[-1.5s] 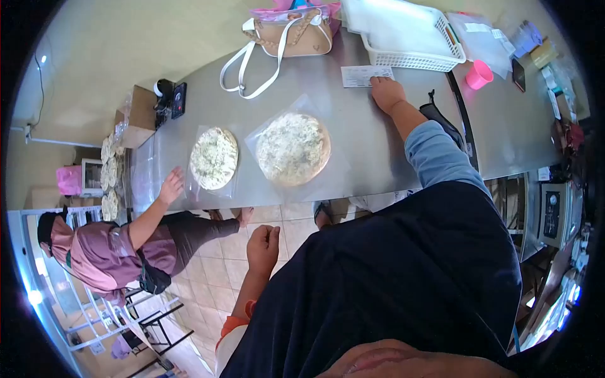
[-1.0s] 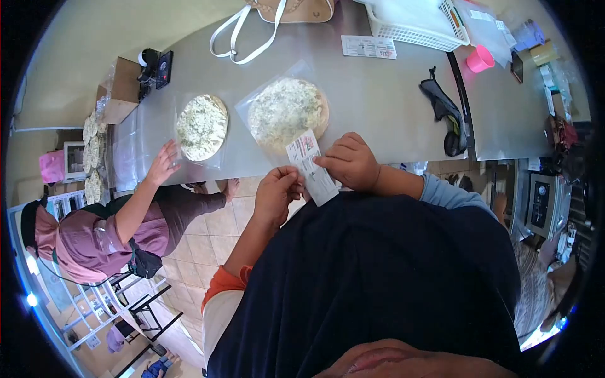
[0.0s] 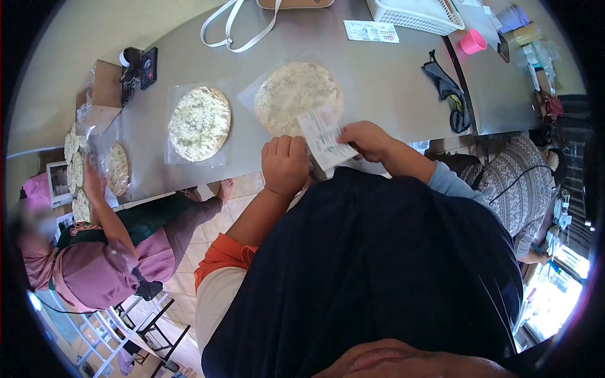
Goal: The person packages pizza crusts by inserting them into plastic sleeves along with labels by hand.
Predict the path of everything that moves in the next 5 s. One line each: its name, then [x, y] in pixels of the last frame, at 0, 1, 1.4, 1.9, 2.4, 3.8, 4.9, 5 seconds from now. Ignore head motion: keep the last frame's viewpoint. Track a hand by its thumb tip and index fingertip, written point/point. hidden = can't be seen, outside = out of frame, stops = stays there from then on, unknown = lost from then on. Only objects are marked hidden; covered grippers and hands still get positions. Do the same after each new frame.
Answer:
pizza crust in plastic sleeve: [298, 101] [297, 104] [297, 101] [299, 103] [361, 98] [498, 100] stops
printed paper label: [326, 138] [294, 94] [298, 95] [296, 92] [347, 92] [502, 95] stops
clear plastic sleeve: hidden hidden hidden hidden hidden outside [400, 52] [395, 57]
left hand: [303, 145]/[300, 143] [303, 147]/[307, 160] [302, 160]/[297, 167] [294, 150]/[296, 157] [305, 154]/[310, 162] [357, 126]/[341, 112] [338, 123]/[342, 118] [323, 110]/[349, 112]
right hand: [338, 140]/[339, 143] [299, 133]/[293, 113] [305, 136]/[292, 114] [326, 141]/[330, 163] [400, 91]/[398, 102] [416, 10]/[418, 4] [470, 81]/[451, 73] [468, 91]/[448, 82]

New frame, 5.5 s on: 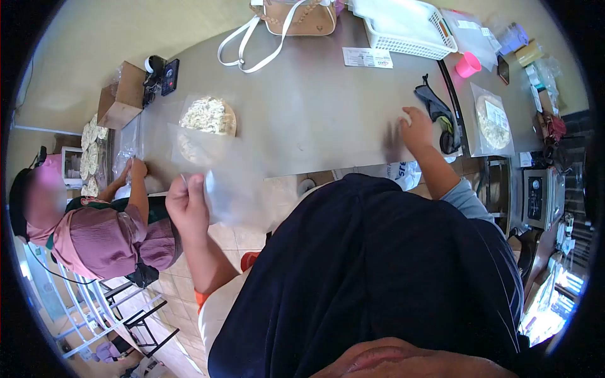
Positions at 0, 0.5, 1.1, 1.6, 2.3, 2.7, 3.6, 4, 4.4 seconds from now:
clear plastic sleeve: [219, 175] [277, 190] [248, 217] [231, 203] [207, 212] [202, 217] [203, 168] [202, 167] [198, 183]
film-wrapped pizza crust: [206, 128] [206, 128] [206, 128] [206, 128] [207, 129] [208, 130] [213, 127] [209, 128] [223, 118]
left hand: [193, 173]/[200, 189] [277, 212]/[265, 212] [228, 224]/[224, 219] [225, 210]/[215, 202] [189, 213]/[188, 209] [183, 217]/[182, 212] [182, 129]/[183, 130] [184, 128]/[185, 129] [189, 130]/[189, 123]
right hand: [400, 118]/[403, 109] [276, 183]/[262, 172] [266, 186]/[248, 192] [243, 196]/[222, 197] [223, 128]/[229, 130] [212, 128]/[219, 126] [213, 130]/[219, 126] [212, 127]/[220, 120] [241, 109]/[227, 106]

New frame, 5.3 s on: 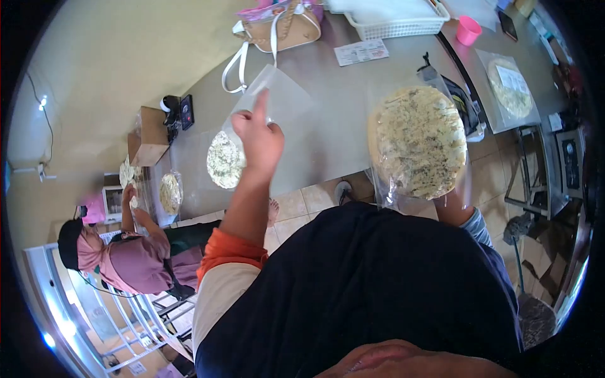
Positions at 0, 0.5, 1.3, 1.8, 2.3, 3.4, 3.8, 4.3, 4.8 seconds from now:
clear plastic sleeve: [279, 109] [332, 109] [334, 100] [332, 109] [328, 111] [327, 114] [325, 118] [318, 132] [324, 134]
film-wrapped pizza crust: [418, 143] [392, 156] [371, 163] [361, 154] [354, 148] [352, 145] [350, 139] [346, 139] [343, 141]
left hand: [269, 120]/[266, 95] [332, 106]/[332, 100] [358, 139]/[363, 128] [313, 142]/[306, 150] [311, 149]/[305, 151] [309, 141]/[314, 150] [306, 147]/[313, 154] [327, 172]/[333, 179] [332, 172]/[336, 180]
right hand: [446, 126]/[421, 112] [403, 143]/[379, 138] [377, 140]/[359, 137] [377, 131]/[353, 131] [376, 124]/[350, 123] [375, 122]/[346, 123] [376, 118]/[351, 113] [377, 118]/[351, 114] [389, 112]/[358, 126]

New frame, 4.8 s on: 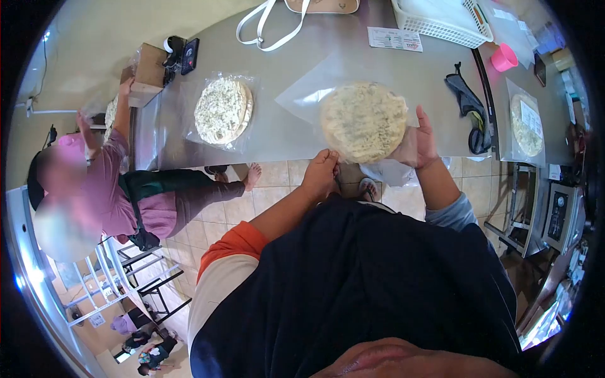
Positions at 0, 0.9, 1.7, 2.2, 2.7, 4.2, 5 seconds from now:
film-wrapped pizza crust: [364, 122] [340, 105] [338, 104] stops
left hand: [337, 151]/[339, 161] [320, 149]/[323, 155] [314, 148]/[315, 157] [316, 146]/[317, 155] [316, 143]/[314, 153] [326, 162]/[323, 155] [289, 164]/[287, 162]
right hand: [415, 107]/[378, 111] [334, 132]/[328, 132] [344, 158]/[334, 153] [337, 149]/[332, 137] [339, 137]/[333, 131] [367, 124]/[370, 122] [397, 45]/[399, 44]

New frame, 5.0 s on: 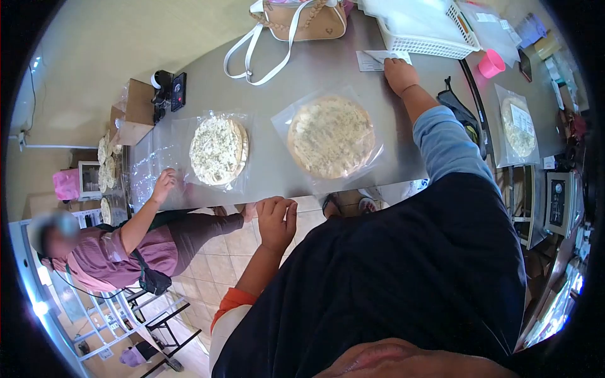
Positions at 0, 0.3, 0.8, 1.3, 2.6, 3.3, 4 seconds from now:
printed paper label: [386, 58] [384, 61] [377, 198] [380, 211] [333, 160] [333, 148] [334, 136]
left hand: [294, 205]/[292, 203] [309, 198]/[306, 196] [366, 198]/[366, 191] [337, 189]/[335, 179] [326, 201]/[325, 196] [312, 203]/[306, 194] [306, 188]/[304, 194]
right hand: [388, 68]/[389, 66] [397, 65]/[396, 62] [398, 205]/[396, 191] [388, 204]/[382, 208] [350, 173]/[355, 171] [332, 182]/[344, 152] [318, 180]/[319, 146]

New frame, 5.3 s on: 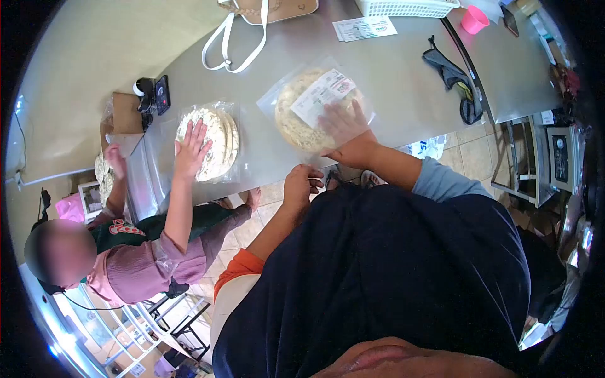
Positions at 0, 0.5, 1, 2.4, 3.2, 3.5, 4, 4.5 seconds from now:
clear plastic sleeve: [317, 112] [326, 105] [473, 83] [506, 86] stops
film-wrapped pizza crust: [320, 112] [328, 105] [475, 88] [507, 87] stops
printed paper label: [322, 97] [318, 88] [491, 84] [510, 74] stops
clear plastic sleeve: hidden hidden hidden outside outside [338, 204] [256, 219] [249, 238]
left hand: [309, 163]/[315, 168] [306, 146]/[308, 152] [533, 64]/[534, 72] [332, 159]/[316, 142] [329, 161]/[315, 143] [315, 187]/[276, 157] [208, 222]/[215, 222] [239, 242]/[225, 232]
right hand: [324, 152]/[323, 117] [398, 177]/[400, 156] [440, 227]/[446, 219] outside [390, 13]/[399, 13] [348, 191]/[345, 187] [314, 204]/[314, 195] [254, 238]/[251, 223]

